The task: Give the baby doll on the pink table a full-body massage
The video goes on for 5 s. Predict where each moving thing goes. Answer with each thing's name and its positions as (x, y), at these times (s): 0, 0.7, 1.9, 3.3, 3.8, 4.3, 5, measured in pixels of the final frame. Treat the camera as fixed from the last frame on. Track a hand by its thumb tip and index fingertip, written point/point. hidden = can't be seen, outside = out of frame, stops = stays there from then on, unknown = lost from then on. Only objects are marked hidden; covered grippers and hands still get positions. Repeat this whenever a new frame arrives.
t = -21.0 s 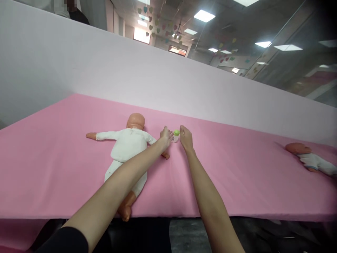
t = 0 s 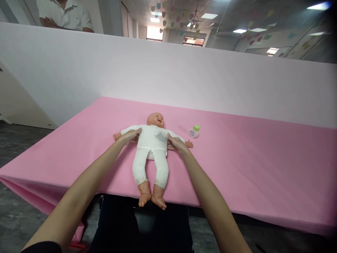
left hand: (144, 128)/(143, 136) (127, 136)/(132, 134) (155, 115)/(152, 119) (184, 125)/(192, 129) (187, 123)/(194, 126) (165, 120)/(178, 119) unknown
right hand: (166, 134)/(165, 140) (178, 141)/(176, 143) (165, 116)/(158, 121) (200, 125)/(194, 127) (197, 126)/(194, 123) (169, 125)/(173, 115) unknown

